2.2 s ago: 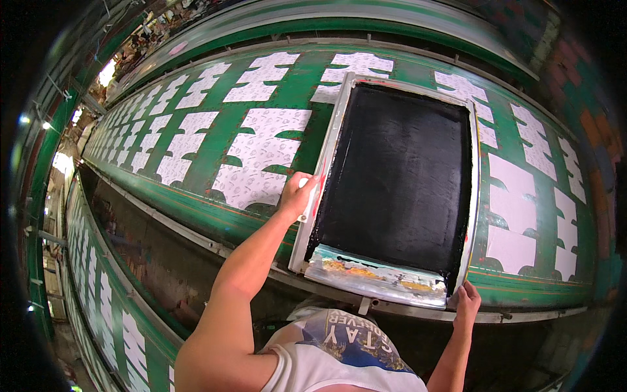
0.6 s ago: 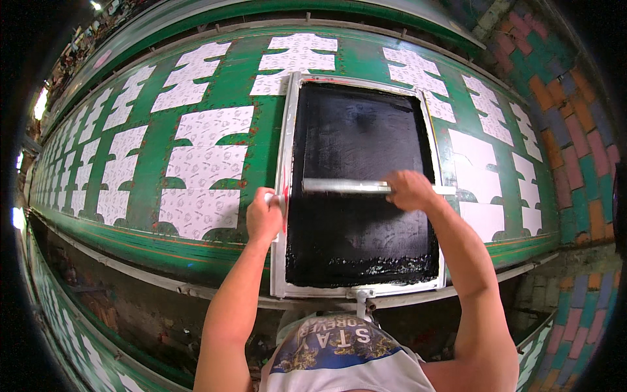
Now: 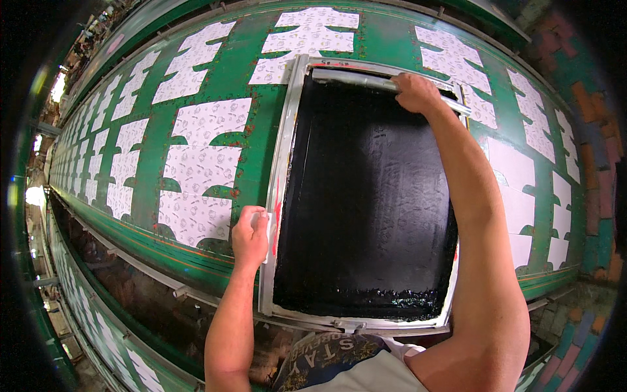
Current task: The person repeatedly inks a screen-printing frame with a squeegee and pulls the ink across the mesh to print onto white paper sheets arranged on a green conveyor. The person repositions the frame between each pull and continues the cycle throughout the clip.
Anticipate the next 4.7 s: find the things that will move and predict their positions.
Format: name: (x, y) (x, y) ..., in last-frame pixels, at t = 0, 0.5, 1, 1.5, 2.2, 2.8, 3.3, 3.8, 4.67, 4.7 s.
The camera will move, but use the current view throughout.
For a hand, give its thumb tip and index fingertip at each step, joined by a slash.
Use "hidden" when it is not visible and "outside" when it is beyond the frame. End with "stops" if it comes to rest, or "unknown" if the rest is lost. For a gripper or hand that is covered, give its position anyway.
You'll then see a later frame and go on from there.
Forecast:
aluminium screen-printing frame with black mesh: (370, 188) (374, 187) (373, 198) (377, 200) (372, 178) (383, 189) (432, 191) (505, 209) (512, 217) (514, 219)
paint-stained metal squeegee: (390, 86) (390, 116) (381, 240) (367, 305) (374, 311) stops
left hand: (263, 211)/(261, 209) (262, 211)/(259, 209) (265, 199)/(263, 199) (268, 192)/(265, 189) (261, 191)/(251, 190) (253, 197)/(253, 200) (270, 183)/(277, 191) (418, 212)/(416, 217) (450, 227)/(439, 226) (453, 226)/(440, 225)
right hand: (406, 94)/(393, 84) (405, 121)/(387, 110) (398, 254)/(381, 235) (377, 320)/(366, 300) (445, 303)/(457, 288) (445, 297)/(446, 288) (477, 295)/(476, 286) (519, 285)/(518, 278) (527, 289)/(530, 280) (528, 289)/(533, 280)

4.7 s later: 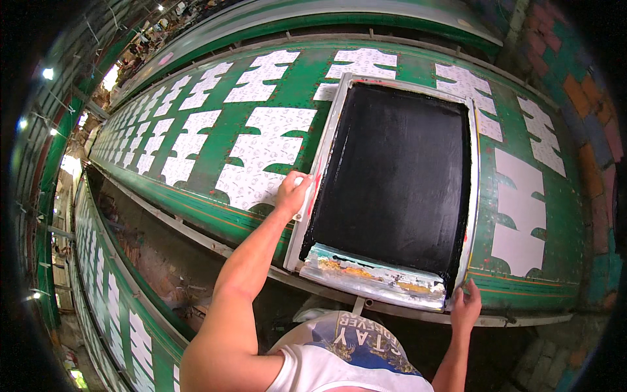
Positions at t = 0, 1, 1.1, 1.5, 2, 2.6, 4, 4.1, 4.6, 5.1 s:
paint-stained metal squeegee: (373, 278) (389, 268) (388, 271) (400, 245) (415, 126) (413, 118) (380, 280) (381, 281) stops
left hand: (309, 176)/(306, 179) (323, 173)/(317, 178) (321, 174)/(316, 176) (318, 176)/(314, 177) (314, 180)/(308, 182) (313, 182)/(307, 182) (314, 167)/(309, 170) (312, 167)/(306, 171) (310, 171)/(296, 178) (300, 175)/(299, 179)
right hand: (458, 289)/(468, 278) (390, 278)/(383, 259) (390, 282)/(382, 262) (399, 256)/(396, 240) (420, 130)/(410, 125) (418, 120)/(409, 114) (386, 296)/(377, 271) (386, 300)/(380, 276) (452, 288)/(461, 276) (454, 287)/(456, 279)

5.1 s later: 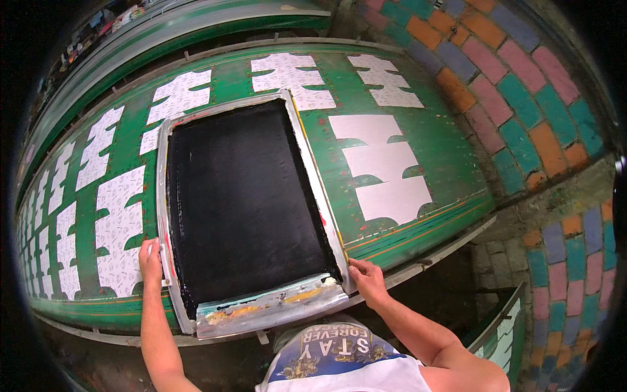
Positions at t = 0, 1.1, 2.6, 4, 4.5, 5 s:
aluminium screen-printing frame with black mesh: (245, 201) (374, 162) (377, 168) (379, 176) (378, 170) (374, 171)
paint-stained metal squeegee: (272, 309) (272, 309) (424, 247) (398, 223) (380, 139) (357, 97)
left hand: (156, 241)/(158, 244) (287, 198)/(289, 200) (314, 196)/(312, 196) (312, 198)/(306, 197) (312, 204)/(307, 199) (316, 205)/(311, 198)
right hand: (348, 269)/(347, 260) (446, 223)/(443, 217) (434, 251)/(427, 242) (409, 228)/(395, 219) (390, 145)/(379, 132) (364, 100)/(356, 91)

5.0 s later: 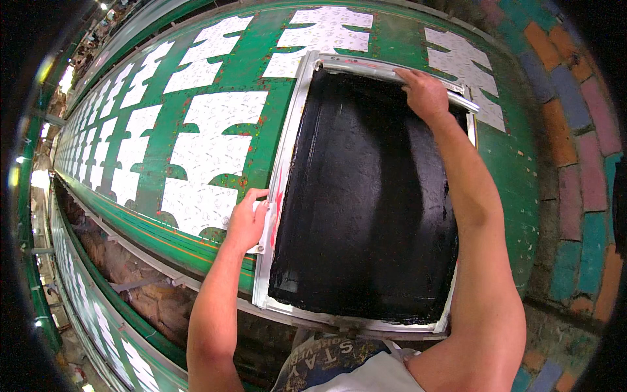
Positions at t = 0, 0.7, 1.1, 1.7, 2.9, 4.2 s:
aluminium screen-printing frame with black mesh: (370, 188) (373, 190) (375, 195) (384, 196) (394, 200) (233, 199)
paint-stained metal squeegee: (400, 78) (399, 112) (378, 240) (347, 341) (333, 385) (333, 385)
left hand: (264, 200)/(266, 190) (264, 200)/(266, 191) (264, 189)/(268, 186) (266, 185)/(270, 179) (248, 165)/(254, 178) (101, 199)/(117, 201)
right hand: (407, 85)/(398, 70) (411, 118)/(401, 109) (401, 232)/(391, 214) (372, 319)/(361, 302) (466, 306)/(462, 297) (342, 364)/(362, 336)

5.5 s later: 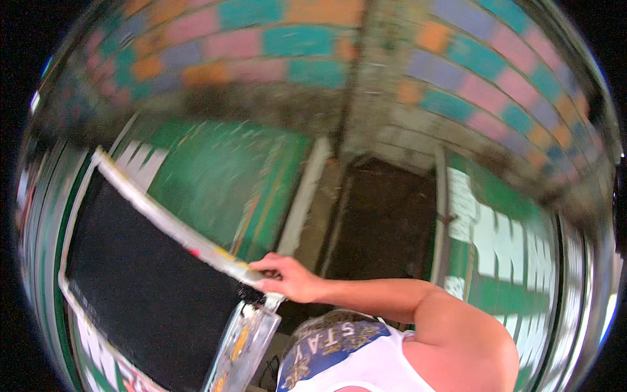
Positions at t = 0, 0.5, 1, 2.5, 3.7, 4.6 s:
aluminium screen-printing frame with black mesh: (147, 284) (204, 172) (437, 132) (497, 236) (488, 242) (497, 228)
paint-stained metal squeegee: (243, 353) (243, 353) (243, 353) (243, 353) (420, 248) (439, 269)
left hand: (122, 386)/(125, 381) (49, 263)/(62, 259) (252, 65)/(257, 70) (474, 168)/(469, 172) (469, 174)/(467, 175) (473, 177)/(472, 181)
right hand: (255, 293)/(248, 275) (356, 235)/(347, 223) (475, 256)/(472, 244) (471, 313)/(465, 316) (448, 250)/(464, 237) (464, 247)/(467, 242)

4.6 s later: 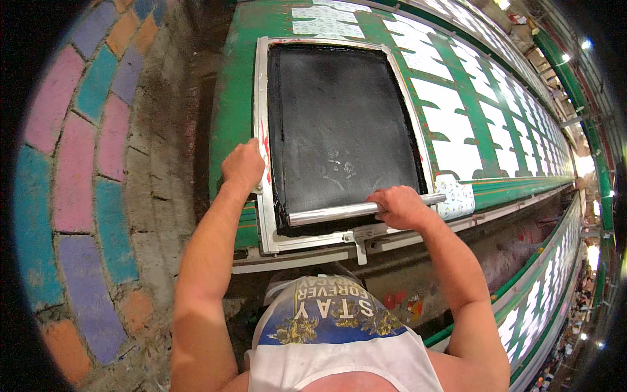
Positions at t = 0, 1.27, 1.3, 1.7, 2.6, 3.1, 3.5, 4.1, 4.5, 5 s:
aluminium screen-printing frame with black mesh: (341, 129) (336, 129) (337, 129) (339, 127) (346, 132) (344, 129) (325, 130) (352, 125) (356, 125) (390, 117)
paint-stained metal squeegee: (367, 209) (335, 45) (336, 45) (345, 75) (370, 221) (372, 231) (377, 233) stops
left hand: (254, 149)/(255, 145) (248, 160)/(249, 153) (248, 160)/(249, 154) (247, 154)/(248, 147) (252, 144)/(252, 138) (241, 143)/(237, 135) (225, 145)/(223, 141) (235, 141)/(234, 146) (235, 144)/(239, 145) (242, 115)/(244, 125)
right hand: (381, 215)/(371, 202) (345, 51)/(335, 47) (345, 51)/(336, 48) (356, 80)/(342, 74) (384, 221)/(371, 206) (385, 247)/(372, 225) (440, 209)/(444, 193) (433, 210)/(433, 204) (445, 211)/(443, 205) (467, 197)/(461, 193)

